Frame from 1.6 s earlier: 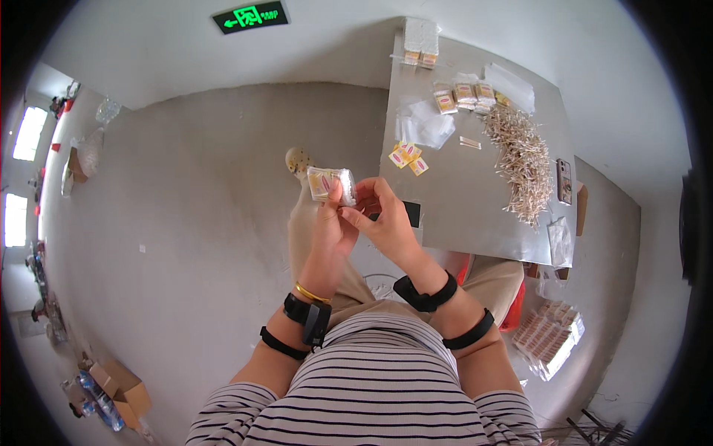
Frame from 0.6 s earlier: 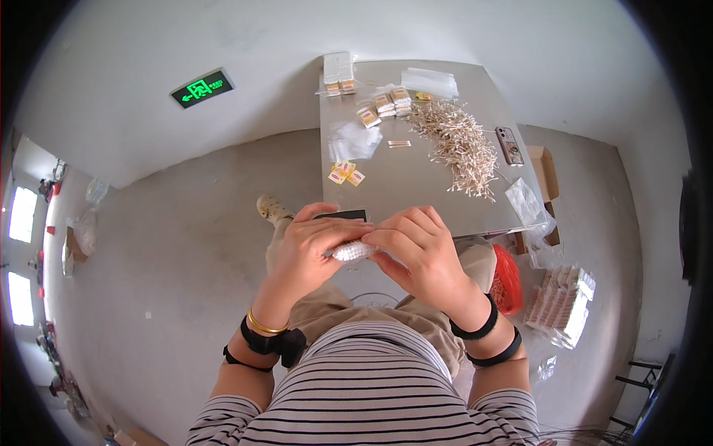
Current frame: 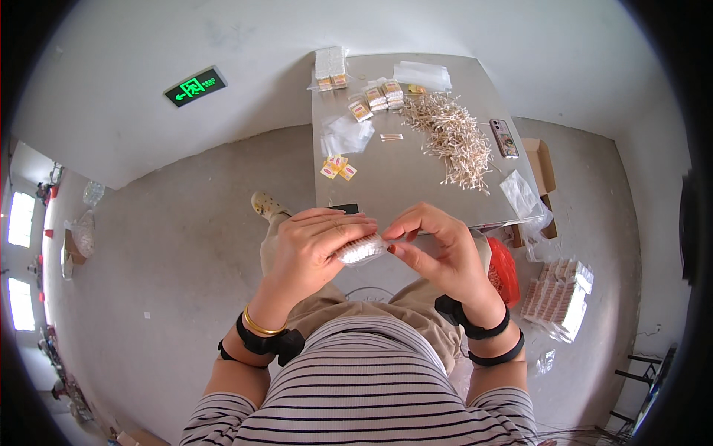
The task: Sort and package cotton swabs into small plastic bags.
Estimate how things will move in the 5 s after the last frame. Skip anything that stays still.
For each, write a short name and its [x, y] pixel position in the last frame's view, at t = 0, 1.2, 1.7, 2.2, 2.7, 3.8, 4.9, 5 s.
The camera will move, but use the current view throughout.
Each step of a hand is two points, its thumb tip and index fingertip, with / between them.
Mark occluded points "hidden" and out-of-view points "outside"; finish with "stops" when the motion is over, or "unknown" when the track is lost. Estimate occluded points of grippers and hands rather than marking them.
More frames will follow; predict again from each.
filled bag of cotton swabs with yellow label: [361, 250] [362, 237] [358, 226] [365, 220] [374, 223] [379, 220] [387, 222] [387, 222]
left hand: [364, 243]/[369, 229] [368, 247]/[374, 229] [376, 242]/[375, 232] [380, 234]/[382, 222] [369, 223]/[366, 210] [364, 206]/[366, 202] [382, 215]/[378, 218] [383, 216]/[379, 219]
right hand: [393, 252]/[389, 234] [386, 228]/[386, 224] [378, 229]/[382, 219] [382, 211]/[377, 205] [395, 207]/[388, 205] [396, 200]/[389, 197] [394, 218]/[396, 217] [394, 219]/[397, 218]

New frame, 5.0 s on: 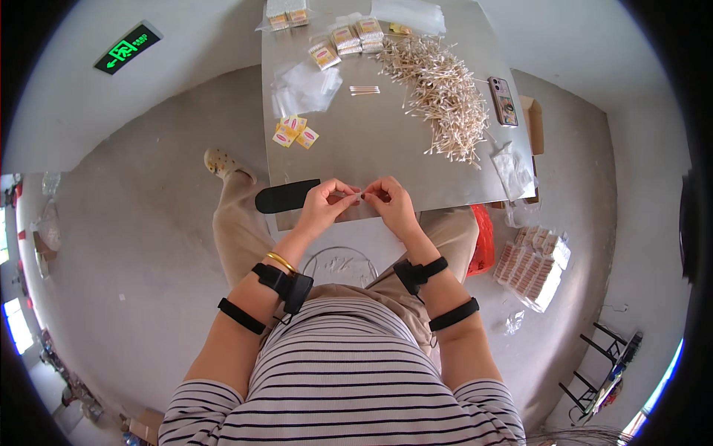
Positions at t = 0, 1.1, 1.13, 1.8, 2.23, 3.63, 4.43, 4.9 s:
filled bag of cotton swabs with yellow label: [356, 201] [359, 209] [359, 209] [357, 199] [352, 196] [400, 332] [374, 284] [338, 231]
left hand: [352, 195]/[346, 198] [356, 201]/[344, 200] [355, 201]/[343, 200] [352, 199]/[348, 185] [355, 214]/[345, 174] [396, 344]/[428, 336] [379, 310]/[399, 286] [350, 257]/[371, 228]
right hand: [365, 196]/[368, 194] [366, 206]/[373, 206] [366, 206]/[372, 206] [367, 199]/[373, 197] [385, 194]/[382, 192] [367, 300]/[360, 281] [359, 293]/[342, 257] [331, 262]/[324, 230]

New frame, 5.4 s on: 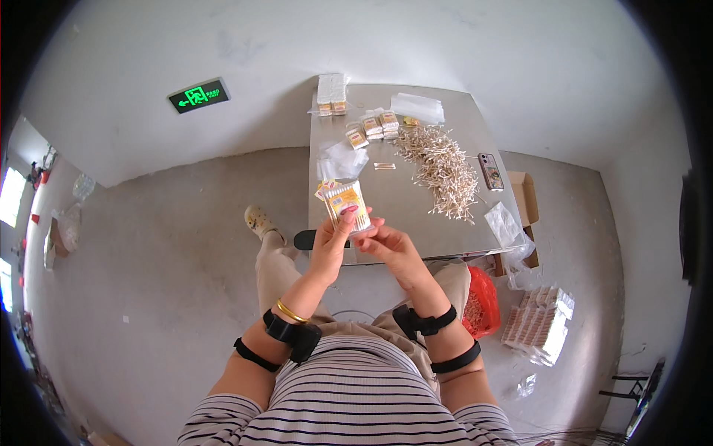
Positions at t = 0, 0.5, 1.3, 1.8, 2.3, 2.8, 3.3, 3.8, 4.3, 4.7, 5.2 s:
filled bag of cotton swabs with yellow label: [348, 206] [343, 204] [341, 215] [348, 231] [375, 243] [379, 238] [353, 226] [358, 194] [358, 136] [362, 132] [355, 121]
left hand: [350, 214]/[367, 209] [344, 208]/[365, 209] [355, 226]/[361, 211] [365, 249]/[368, 234] [355, 254]/[346, 229] [351, 233]/[346, 228] [340, 195]/[344, 198] [354, 209]/[353, 209] [350, 145]/[346, 151] [350, 141]/[344, 147] [339, 128]/[333, 133]
right hand: [363, 245]/[354, 238] [360, 232]/[362, 228] [368, 235]/[375, 239] [367, 247]/[371, 224] [378, 256]/[383, 239] [370, 260]/[376, 246] [381, 239]/[375, 234] [377, 221]/[371, 219] [392, 229]/[392, 229] stops

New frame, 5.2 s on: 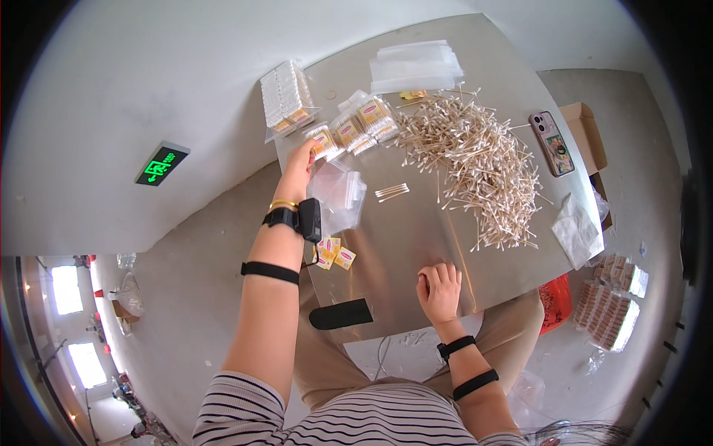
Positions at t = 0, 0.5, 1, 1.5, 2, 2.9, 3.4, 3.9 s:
small empty clear zip bag: hidden hidden hidden hidden hidden [313, 230] [301, 297] [299, 310]
small empty clear zip bag: hidden hidden hidden hidden hidden [317, 228] [398, 242] [365, 176]
left hand: [317, 140]/[312, 149] [327, 135]/[329, 136] [327, 133]/[318, 138] [320, 217]/[303, 201] [333, 182]/[325, 171] [309, 238]/[299, 241] [294, 303]/[290, 291] [294, 313]/[301, 305]

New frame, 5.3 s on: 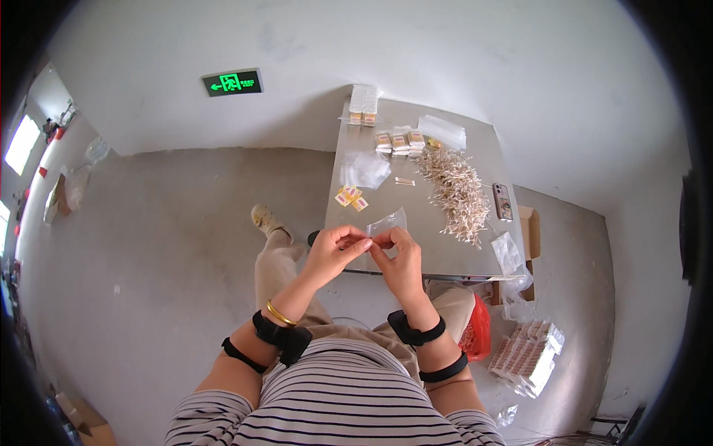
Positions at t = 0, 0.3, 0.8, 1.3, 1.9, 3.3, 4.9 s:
small empty clear zip bag: [388, 225] [379, 227] [373, 239] [362, 233] [354, 244] [296, 246] [311, 251]
left hand: [368, 242]/[366, 241] [363, 240]/[366, 242] [370, 247]/[358, 244] [350, 232]/[341, 201] [358, 259]/[366, 223] [289, 256]/[298, 230] [308, 258]/[309, 241]
right hand: [371, 244]/[378, 243] [369, 248]/[373, 250] [392, 240]/[392, 242] [391, 238]/[385, 235] [361, 248]/[356, 243] [361, 257]/[357, 262] [359, 258]/[355, 263]

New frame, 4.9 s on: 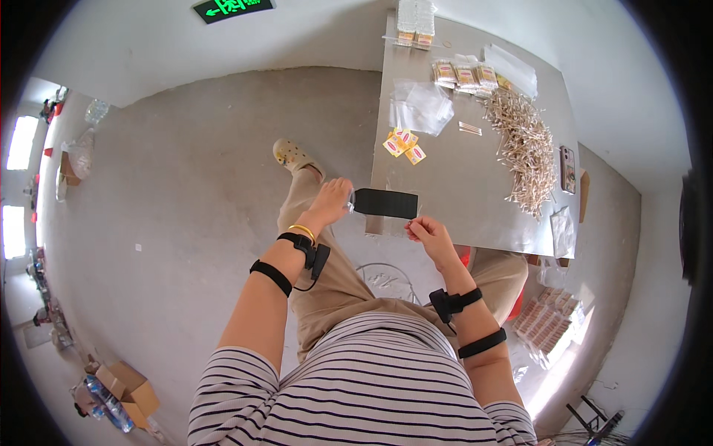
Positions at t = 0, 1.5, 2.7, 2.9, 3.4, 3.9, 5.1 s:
small empty clear zip bag: [350, 202] [353, 201] [367, 200] [356, 199] [363, 199] hidden [367, 200]
bunch of loose cotton swabs: [530, 202] [530, 202] [530, 202] [530, 202] [530, 202] [530, 202] [506, 187]
left hand: [346, 210]/[348, 190] [355, 220]/[350, 192] [368, 211]/[386, 167] [351, 203]/[346, 186] [370, 206]/[364, 200] [404, 188]/[396, 170] [451, 230]/[460, 210]
right hand: [411, 223]/[406, 228] [403, 227]/[398, 231] [415, 233]/[409, 237] [414, 234]/[408, 237] [417, 235]/[412, 238] [449, 217]/[448, 214] [469, 202]/[476, 188]

